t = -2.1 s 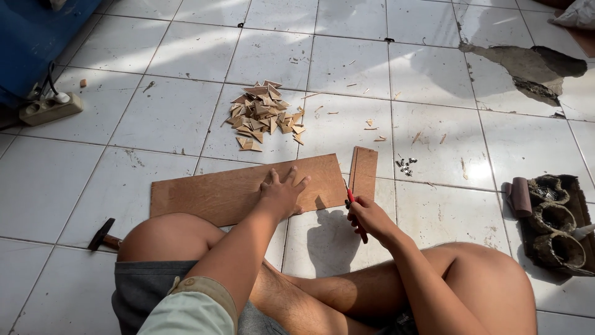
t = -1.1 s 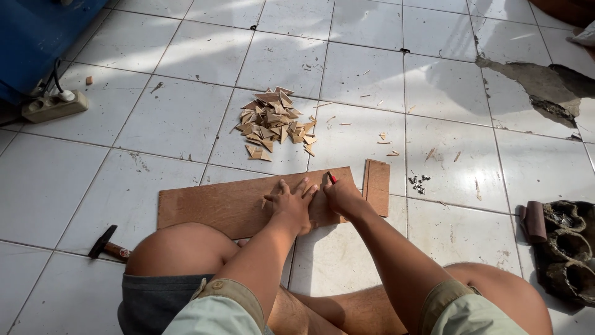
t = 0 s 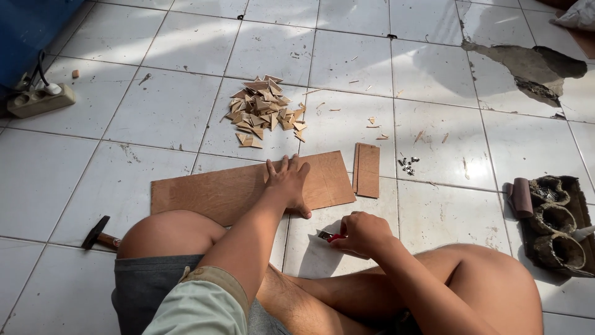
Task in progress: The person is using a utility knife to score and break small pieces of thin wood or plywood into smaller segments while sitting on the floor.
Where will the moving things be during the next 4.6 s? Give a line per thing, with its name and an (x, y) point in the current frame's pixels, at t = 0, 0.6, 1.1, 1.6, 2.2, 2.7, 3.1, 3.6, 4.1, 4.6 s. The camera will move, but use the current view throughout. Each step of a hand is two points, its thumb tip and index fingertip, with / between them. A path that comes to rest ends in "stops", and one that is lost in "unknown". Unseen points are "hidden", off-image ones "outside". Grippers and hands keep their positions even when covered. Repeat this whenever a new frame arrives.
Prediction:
large plywood board: (253, 190) (270, 180) (267, 184) (247, 187) (247, 189) (251, 188) (257, 190) (252, 192) stops
red utility knife: (342, 239) (349, 241) (349, 241) (349, 241) (349, 241) (357, 204) (379, 186) (322, 173) (318, 168) (326, 194)
left hand: (313, 215)/(306, 171) (328, 214)/(336, 155) (316, 217)/(326, 167) (314, 214)/(321, 166) (318, 209)/(320, 162) (307, 208)/(309, 168) (306, 207)/(306, 170) (303, 207)/(303, 173) stops
right hand: (336, 240)/(347, 233) (352, 165)/(339, 182) (341, 183)/(356, 182) (365, 175)/(383, 164) (357, 183)/(375, 158) (345, 204)/(354, 191) (378, 173)/(367, 179) (314, 172)/(324, 183) (312, 167)/(321, 179) (323, 203)/(324, 204)

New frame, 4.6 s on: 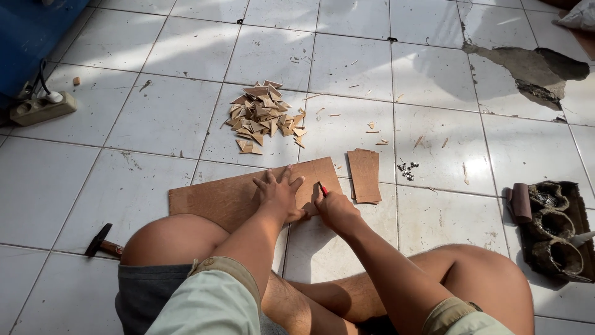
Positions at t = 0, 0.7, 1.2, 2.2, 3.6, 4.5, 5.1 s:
large plywood board: (255, 199) (260, 199) (282, 190) (259, 190) (267, 193) stops
red utility knife: (327, 198) (337, 247) (340, 250) (340, 250) (327, 177) (324, 177) (341, 237)
left hand: (304, 211)/(301, 180) (312, 223)/(302, 181) (330, 223)/(341, 172) (319, 216)/(329, 173) (309, 208)/(302, 174) (306, 207)/(300, 175) (310, 211)/(298, 175)
right hand: (324, 208)/(325, 208) (334, 248)/(344, 243) (364, 173)/(365, 188) (355, 184)/(377, 168) (322, 175)/(327, 188) (320, 186)/(327, 187) (335, 233)/(346, 243)

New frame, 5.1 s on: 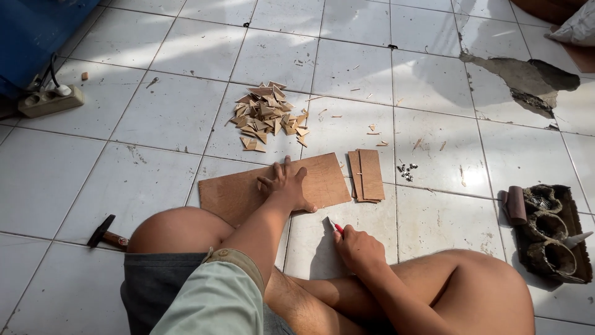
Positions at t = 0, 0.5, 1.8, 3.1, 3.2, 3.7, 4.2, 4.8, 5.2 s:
large plywood board: (273, 192) (281, 189) (267, 181) (289, 189) (289, 190) (287, 185) (289, 188) (279, 193) (280, 190)
red utility knife: (344, 235) (346, 239) (346, 239) (340, 184) (337, 178) (330, 169) (344, 217) (342, 235) (348, 235)
left hand: (314, 208)/(303, 173) (332, 179)/(319, 162) (329, 163)/(319, 149) (312, 209)/(314, 180) (310, 208)/(315, 180) (317, 205)/(313, 176) (315, 206)/(311, 178) (300, 209)/(300, 180) (304, 204)/(292, 158)
right hand: (338, 231)/(349, 242) (347, 179)/(361, 174) (362, 174)/(381, 167) (333, 179)/(338, 191) (329, 172)/(338, 184) (325, 170)/(330, 178) (338, 215)/(346, 227) (338, 239)/(347, 228) (338, 190)/(348, 183)

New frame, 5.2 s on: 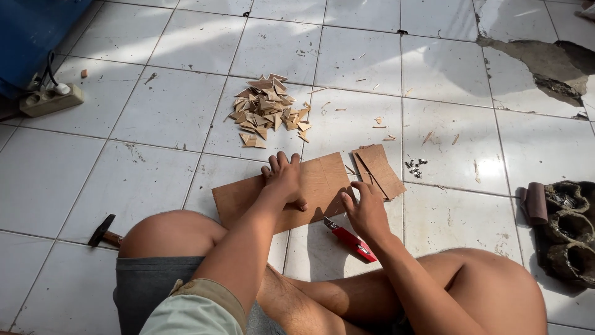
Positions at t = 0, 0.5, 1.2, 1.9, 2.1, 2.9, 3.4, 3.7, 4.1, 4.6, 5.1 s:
large plywood board: (284, 193) (306, 176) (287, 181) (291, 188) (292, 188) (296, 186) (295, 187) (294, 190) (294, 193) (310, 188) (284, 188)
red utility knife: (351, 240) (351, 240) (351, 240) (350, 223) (354, 206) (330, 166) (348, 231) (347, 236) stops
left hand: (308, 206)/(295, 159) (350, 156)/(336, 153) (332, 166)/(320, 151) (311, 213)/(306, 171) (315, 207)/(311, 173) (318, 205)/(308, 173) (315, 205)/(305, 175) (315, 208)/(303, 178) (314, 203)/(300, 163) (345, 168)/(333, 163) (333, 166)/(320, 158)
right hand: (343, 193)/(353, 184) (365, 168)/(345, 174) (379, 178)/(398, 162) (348, 230)/(348, 223) (344, 201)/(348, 205) (320, 170)/(330, 177) (343, 229)/(352, 236) (346, 240)/(353, 231) (344, 199)/(354, 192) (348, 175)/(346, 178) (343, 200)/(347, 192)

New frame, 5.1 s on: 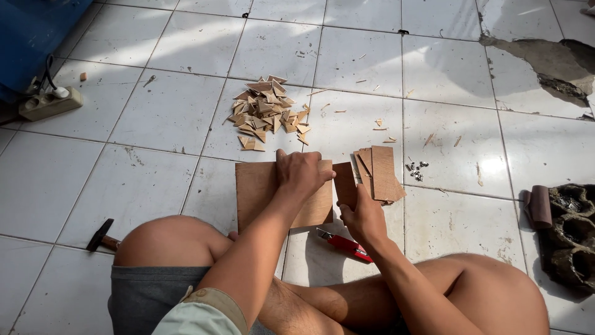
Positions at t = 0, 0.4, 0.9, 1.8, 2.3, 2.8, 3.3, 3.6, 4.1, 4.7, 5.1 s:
large plywood board: (284, 195) (290, 190) (298, 201) (297, 189) (298, 190) (304, 193) (300, 198) (313, 198) (297, 197) (311, 191) (314, 194)
red utility knife: (349, 246) (349, 246) (343, 245) (323, 176) (325, 179) (348, 241) (348, 248) (348, 248) (348, 248) (342, 247) (358, 230)
small plywood strip: (346, 188) (387, 169) (381, 171) (381, 171) (381, 171) (381, 171) (381, 171) (381, 171) (381, 171) hidden hidden
small plywood strip: hidden hidden hidden hidden hidden hidden hidden (351, 187) (344, 179) (375, 180) (375, 180)
left hand: (333, 172)/(320, 165) (330, 169)/(319, 158) (308, 234)/(311, 186) (312, 214)/(303, 182) (314, 215)/(303, 183) (321, 215)/(305, 183) (315, 208)/(296, 170) (342, 183)/(327, 175) (325, 174)/(311, 161) (326, 176)/(323, 146) (305, 222)/(303, 183)
right hand: (344, 207)/(348, 199) (379, 187)/(405, 166) (348, 256)/(348, 241) (315, 174)/(326, 183) (312, 179)/(325, 188) (342, 239)/(352, 249) (349, 214)/(357, 206) (357, 186)/(350, 209) (346, 195)/(357, 184) (344, 262)/(343, 236) (350, 228)/(350, 224)

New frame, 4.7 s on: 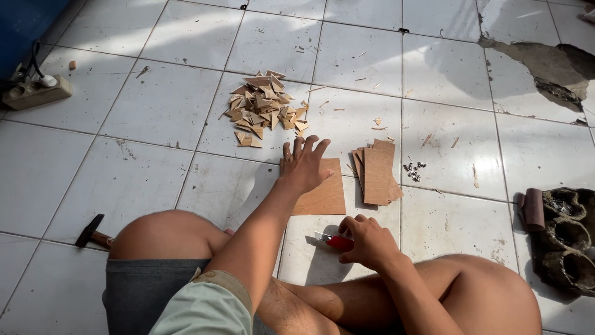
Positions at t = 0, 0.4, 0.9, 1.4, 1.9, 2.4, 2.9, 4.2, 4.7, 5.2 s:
red utility knife: (342, 243) (359, 227) (355, 223) (329, 172) (335, 193) (338, 252) (342, 258) (342, 258) (331, 248) (356, 223)
left hand: (328, 172)/(326, 142) (306, 217)/(305, 178) (315, 222)/(309, 185) (315, 216)/(307, 177) (312, 214)/(306, 178) (316, 225)/(308, 184) (306, 189)/(283, 184) (310, 178)/(300, 175) (305, 181)/(299, 171) (312, 205)/(304, 174)
right hand: (344, 258)/(344, 233) (351, 224)/(350, 221) (348, 207)/(345, 219) (322, 166)/(329, 177) (326, 189)/(334, 199) (332, 256)/(343, 255) (336, 209)/(351, 194) (383, 186)/(402, 178) (335, 260)/(337, 241) (350, 211)/(350, 209)

